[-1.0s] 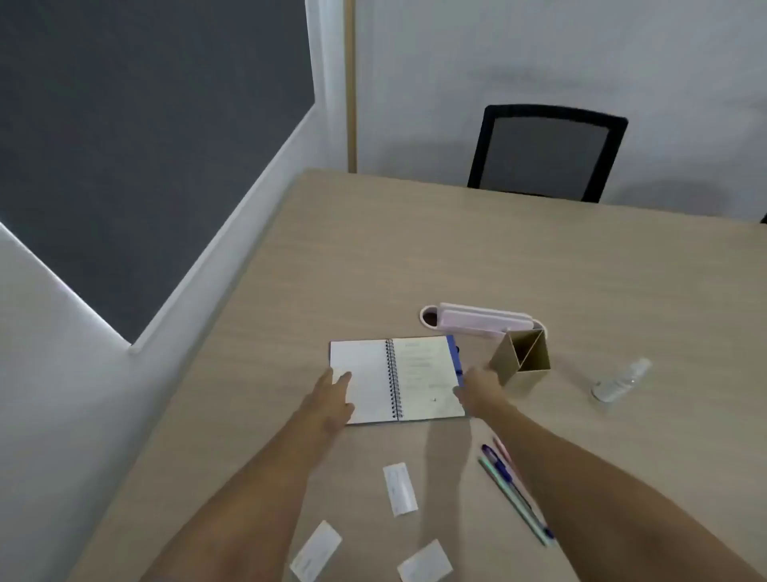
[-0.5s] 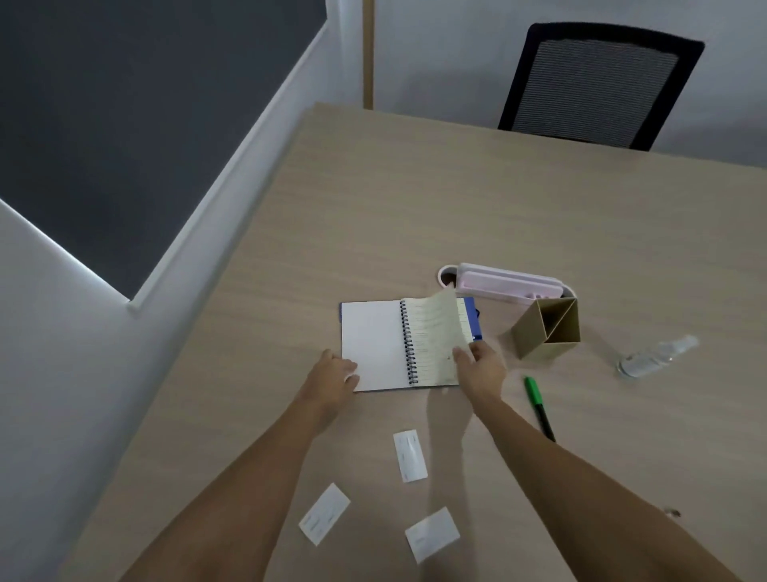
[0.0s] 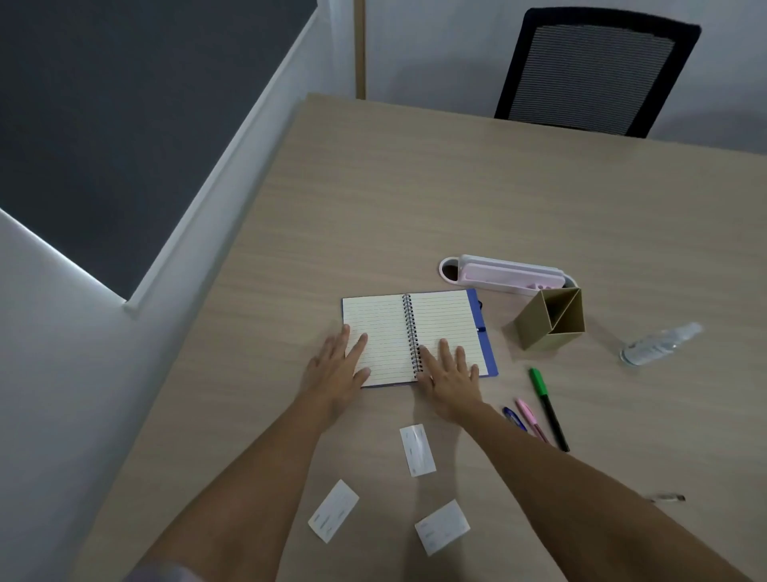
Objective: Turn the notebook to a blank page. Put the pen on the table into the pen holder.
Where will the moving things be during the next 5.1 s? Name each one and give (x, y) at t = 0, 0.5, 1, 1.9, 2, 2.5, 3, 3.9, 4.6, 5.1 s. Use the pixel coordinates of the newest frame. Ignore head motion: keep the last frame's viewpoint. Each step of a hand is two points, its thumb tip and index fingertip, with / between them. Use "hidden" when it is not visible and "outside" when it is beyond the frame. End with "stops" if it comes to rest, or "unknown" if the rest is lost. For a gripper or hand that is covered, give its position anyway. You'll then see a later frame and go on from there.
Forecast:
green-capped marker: (549, 409) (549, 409) (596, 418) (676, 319) (677, 326) stops
mint green pen: hidden hidden (547, 472) (576, 281) (571, 288) (586, 292) stops
dark blue ballpoint pen: (515, 420) (515, 420) (515, 420) (515, 420) (515, 420) (529, 450) (533, 307) (547, 295) stops
pink pen: (530, 419) (530, 419) (530, 419) (530, 419) (530, 419) (538, 416) (632, 315) (577, 310) stops
black gel pen: (665, 498) (665, 498) (665, 498) (665, 498) (665, 498) (665, 498) (665, 498) (663, 517) outside (617, 303)
light blue pen: hidden hidden (643, 541) (643, 541) (643, 541) (643, 541) (643, 541) (643, 541) (622, 401) (562, 303)
left hand: (366, 366)/(360, 333) (352, 373)/(346, 337) (513, 431)/(509, 449) (568, 287)/(562, 285) (563, 293)/(556, 293) (529, 424)/(515, 414) (549, 294)/(535, 295) (596, 470)/(596, 472) (605, 395)/(605, 391) (565, 288)/(563, 284)
right hand: (420, 371)/(424, 346) (429, 368)/(431, 338) (578, 423)/(581, 421) (592, 321)/(591, 313) (594, 325)/(591, 315) (561, 423)/(560, 418) (667, 312)/(678, 305) (672, 498)/(656, 485) (718, 348)/(728, 353) (588, 316)/(589, 314)

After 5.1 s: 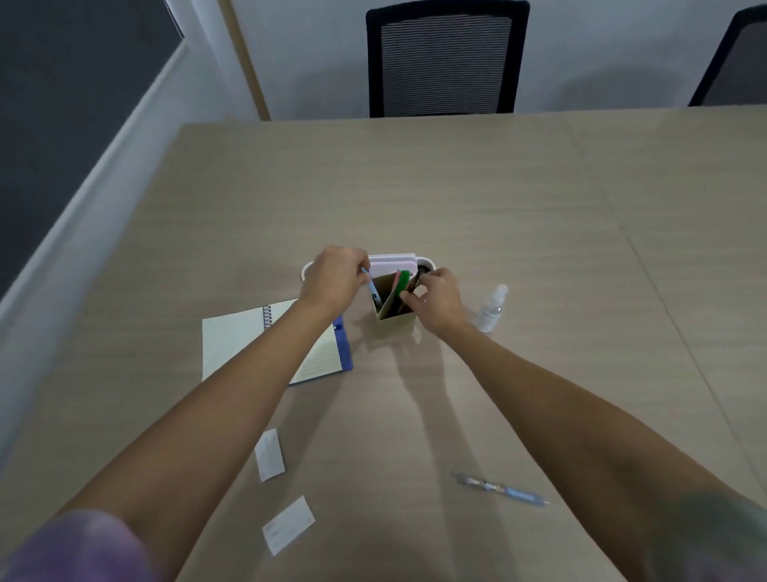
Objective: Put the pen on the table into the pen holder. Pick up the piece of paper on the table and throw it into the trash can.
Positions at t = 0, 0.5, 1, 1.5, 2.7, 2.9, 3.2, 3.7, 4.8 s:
green-capped marker: (401, 284) (401, 284) (401, 284) (402, 269) (390, 263) stops
dark blue ballpoint pen: (371, 283) (371, 283) (371, 283) (372, 271) (358, 254) stops
light blue pen: (373, 289) (381, 288) (381, 288) (381, 281) (365, 262) stops
patterned pen with blue grip: (501, 488) (501, 488) (458, 377) (394, 291) (389, 274) stops
tan pen holder: (393, 301) (393, 301) (396, 304) (386, 299) (378, 285) stops
small clear spray bottle: (491, 311) (491, 311) (491, 311) (491, 311) (491, 311) (491, 311) (461, 292) (421, 268) (381, 298)
white paper slip: (183, 526) (183, 526) (183, 526) (183, 526) (183, 526) (183, 526) (183, 526) (183, 526) (201, 510)
left hand: (365, 275)/(365, 271) (390, 302)/(364, 277) (401, 323)/(375, 286) (389, 280)/(390, 289) (389, 329)/(353, 306) (415, 361)/(388, 332) (416, 362)/(391, 332) (416, 366)/(392, 333) (187, 528)/(188, 514)
right hand: (406, 296)/(411, 294) (455, 418)/(454, 398) (455, 376)/(458, 369) (395, 296)/(395, 292) (424, 343)/(423, 335) (472, 341)/(503, 339) (449, 314)/(460, 305) (414, 292)/(424, 272) (267, 469)/(268, 445)

